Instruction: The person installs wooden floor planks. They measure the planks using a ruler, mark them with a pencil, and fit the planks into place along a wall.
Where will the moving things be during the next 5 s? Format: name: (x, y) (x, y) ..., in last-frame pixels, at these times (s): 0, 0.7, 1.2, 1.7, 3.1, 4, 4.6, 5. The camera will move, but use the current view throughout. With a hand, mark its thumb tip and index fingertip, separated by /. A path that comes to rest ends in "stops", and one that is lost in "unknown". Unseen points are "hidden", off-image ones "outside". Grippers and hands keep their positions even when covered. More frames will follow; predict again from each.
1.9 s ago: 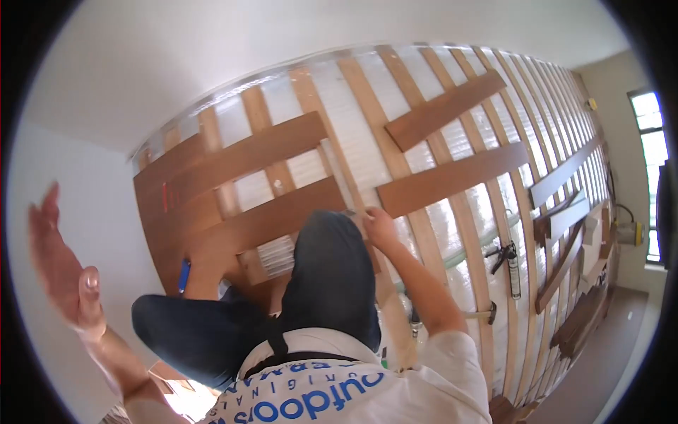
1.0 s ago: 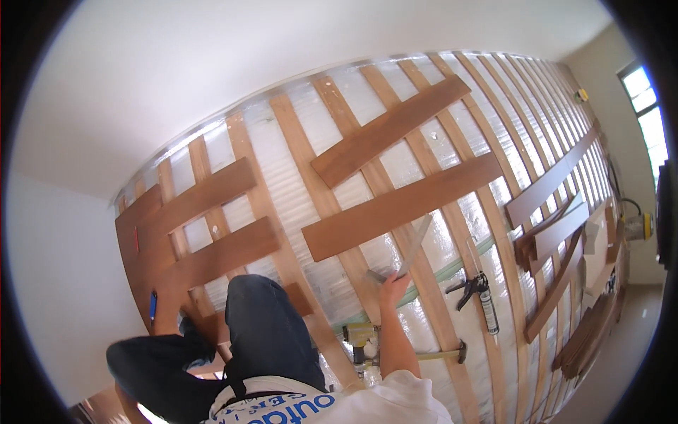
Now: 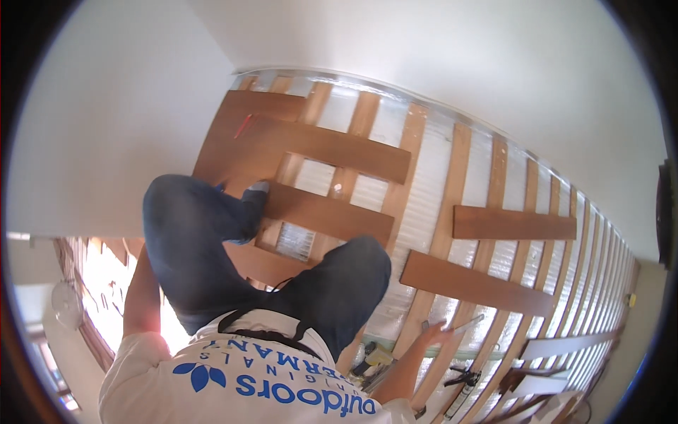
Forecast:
metal try square: (457, 329) (445, 337) (445, 337) hidden hidden hidden hidden hidden
brown wooden floor plank: (517, 225) (503, 223) (423, 149) (329, 131) (309, 91) (289, 102) (397, 160) (415, 152)
left hand: (191, 214)/(195, 211) (187, 185)/(187, 185) (308, 135)/(317, 142) (255, 116)/(263, 118) (231, 88)/(233, 87) (223, 91)/(226, 90) (272, 156)/(276, 149) (250, 144)/(247, 135)
right hand: (446, 320)/(454, 328) (457, 229)/(462, 242) (376, 148)/(374, 146) (386, 153)/(376, 155) (350, 118)/(345, 129) (369, 126)/(363, 126) (442, 118)/(469, 117) (415, 62)/(481, 64)

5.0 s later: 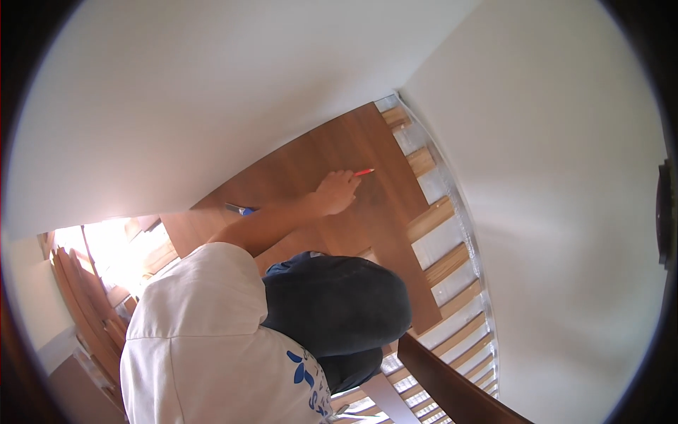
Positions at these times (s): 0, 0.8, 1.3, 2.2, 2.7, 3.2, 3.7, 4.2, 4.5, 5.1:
brown wooden floor plank: (458, 390) (441, 244) (397, 205) (386, 201) (389, 205) (386, 218) (386, 218) (386, 218) (386, 218) (377, 208)
red pencil: (360, 173) (318, 180) (301, 180) (301, 180) (301, 180) (301, 180) (312, 176) (394, 274) (398, 323) (432, 335)
left hand: (353, 198)/(357, 182) (307, 186)/(308, 179) (360, 175)/(367, 156) (363, 170)/(366, 145) (361, 165)/(362, 142) (356, 160)/(362, 137) (298, 183)/(299, 170) (391, 261)/(391, 257) (396, 295)/(405, 290) (397, 266)/(418, 263)
right hand: outside (466, 265)/(466, 268) (427, 213)/(427, 220) (412, 201)/(416, 207) (423, 223)/(427, 222) (387, 332)/(389, 331) (381, 344)/(384, 341) (380, 305)/(397, 298) (401, 323)/(402, 324) (434, 327)/(433, 323)

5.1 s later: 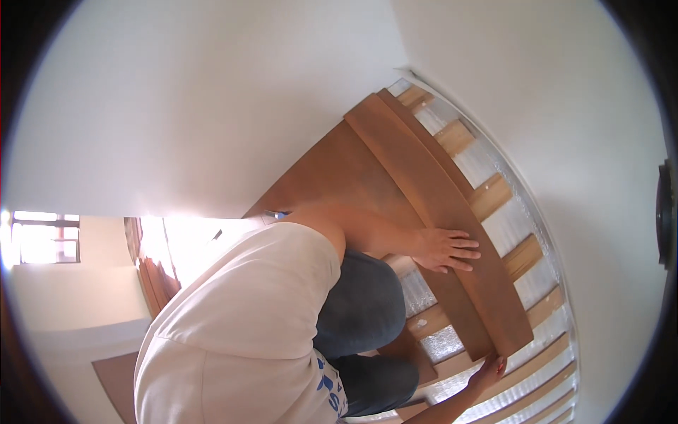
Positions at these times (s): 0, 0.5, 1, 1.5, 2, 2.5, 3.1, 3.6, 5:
metal try square: outside outside outside outside outside outside outside outside (482, 405)
brown wooden floor plank: (445, 212) (447, 220) (449, 229) (461, 233) (462, 241) (464, 244) (468, 249) (474, 248) (475, 257)
red pencil: (500, 367) (504, 367) (497, 358) (513, 368) (508, 370) (507, 369) (507, 369) (506, 367) (443, 408)
right hand: (503, 357)/(505, 351) (505, 358)/(509, 354) (506, 358)/(510, 354) (507, 356)/(510, 354) (501, 359)/(503, 356) (500, 359)/(502, 357) (501, 359)/(502, 356) (501, 358)/(503, 355) (430, 405)/(449, 398)

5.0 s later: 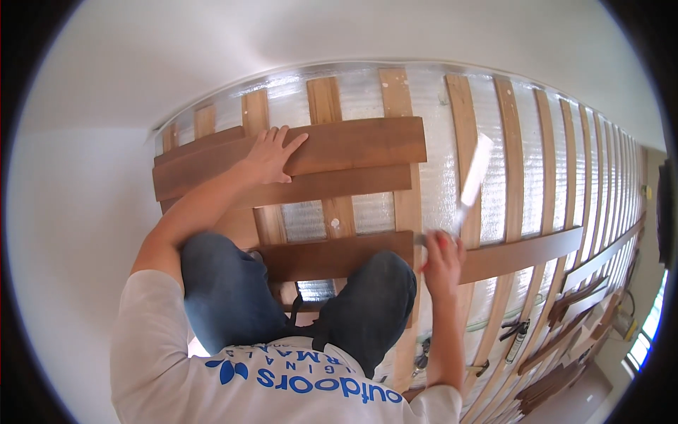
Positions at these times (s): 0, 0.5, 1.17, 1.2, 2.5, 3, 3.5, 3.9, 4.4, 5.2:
metal try square: (467, 196) (383, 140) (401, 139) (401, 139) (403, 139) (401, 127) (403, 129) (402, 130) (402, 134) (327, 189)
red pencil: (442, 242) (393, 195) (418, 189) (418, 189) (430, 195) (418, 142) (417, 144) (419, 148) (413, 253) (428, 228)
left hand: (289, 178)/(304, 133) (357, 194)/(366, 176) (379, 184)/(403, 168) (379, 184)/(403, 168) (380, 185)/(405, 168) (383, 186)/(404, 168) (385, 186)/(404, 169) (384, 186)/(403, 169) (386, 185)/(408, 164) (298, 235)/(307, 227)
right hand: (433, 252)/(430, 230) (390, 185)/(391, 169) (411, 181)/(421, 168) (411, 181)/(421, 168) (423, 182)/(435, 169) (414, 140)/(414, 134) (414, 144)/(414, 138) (414, 146)/(414, 140) (404, 254)/(404, 242) (417, 236)/(420, 220)

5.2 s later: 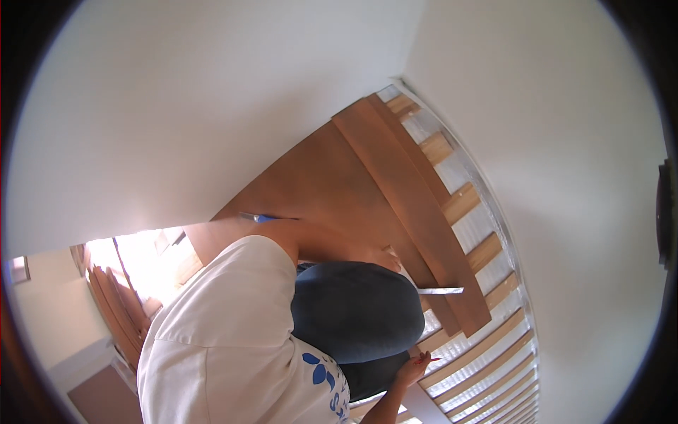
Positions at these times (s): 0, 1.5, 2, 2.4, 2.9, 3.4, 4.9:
metal try square: (429, 290) hidden (401, 287) stops
brown wooden floor plank: (422, 207) (379, 249) (382, 259) (389, 258) (389, 258) (414, 250) (376, 279)
brown wooden floor plank: (424, 406) (424, 406) (424, 406) (424, 406) (424, 406) (424, 406) (445, 342)
red pencil: (429, 360) hidden (422, 334) (422, 328) (433, 339) hidden (450, 382)
left hand: (378, 285)/(388, 287) (356, 249)/(386, 225) (352, 253)/(376, 229) (412, 167)/(420, 145) (404, 150)/(412, 131) (356, 244)/(395, 226) (459, 301)/(453, 298)
right hand: (421, 358)/(429, 351) (423, 332)/(436, 335) (409, 312)/(422, 319) (405, 312)/(423, 315) (423, 325)/(438, 332) (395, 376)/(379, 378) (428, 367)/(452, 369)

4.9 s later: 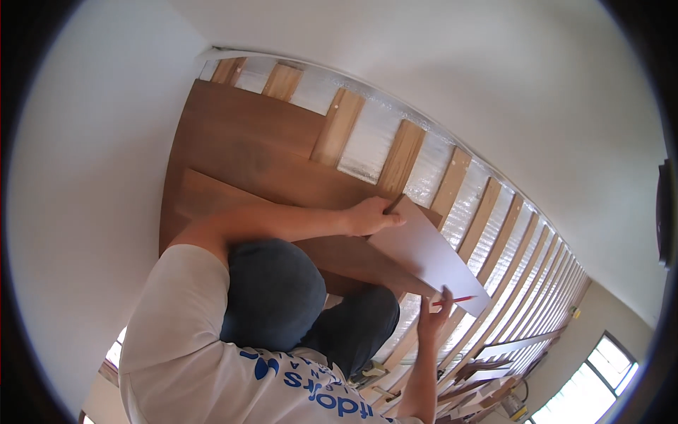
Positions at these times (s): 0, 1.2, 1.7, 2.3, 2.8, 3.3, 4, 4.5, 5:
brown wooden floor plank: (432, 255) (406, 171) (405, 178) (405, 182) (408, 187) (402, 187) (415, 190) (430, 188) (428, 181)
red pencil: (452, 301) (462, 179) (461, 181) (458, 176) (459, 178) (446, 195) (424, 150) (429, 147) (412, 133)
left hand: (403, 223)/(399, 221) (336, 141)/(336, 114) (337, 143)/(337, 118) (338, 141)/(348, 116) (379, 159)/(380, 140) (309, 104)/(310, 94) (257, 97)/(255, 96) (249, 94)/(246, 90) (249, 93)/(246, 90)
right hand: (421, 297)/(447, 287) (444, 216)/(457, 174) (443, 219)/(455, 177) (436, 194)/(452, 173) (431, 191)/(451, 175) (426, 203)/(435, 189) (406, 155)/(409, 150) (415, 155)/(415, 150) (389, 142)/(396, 141)

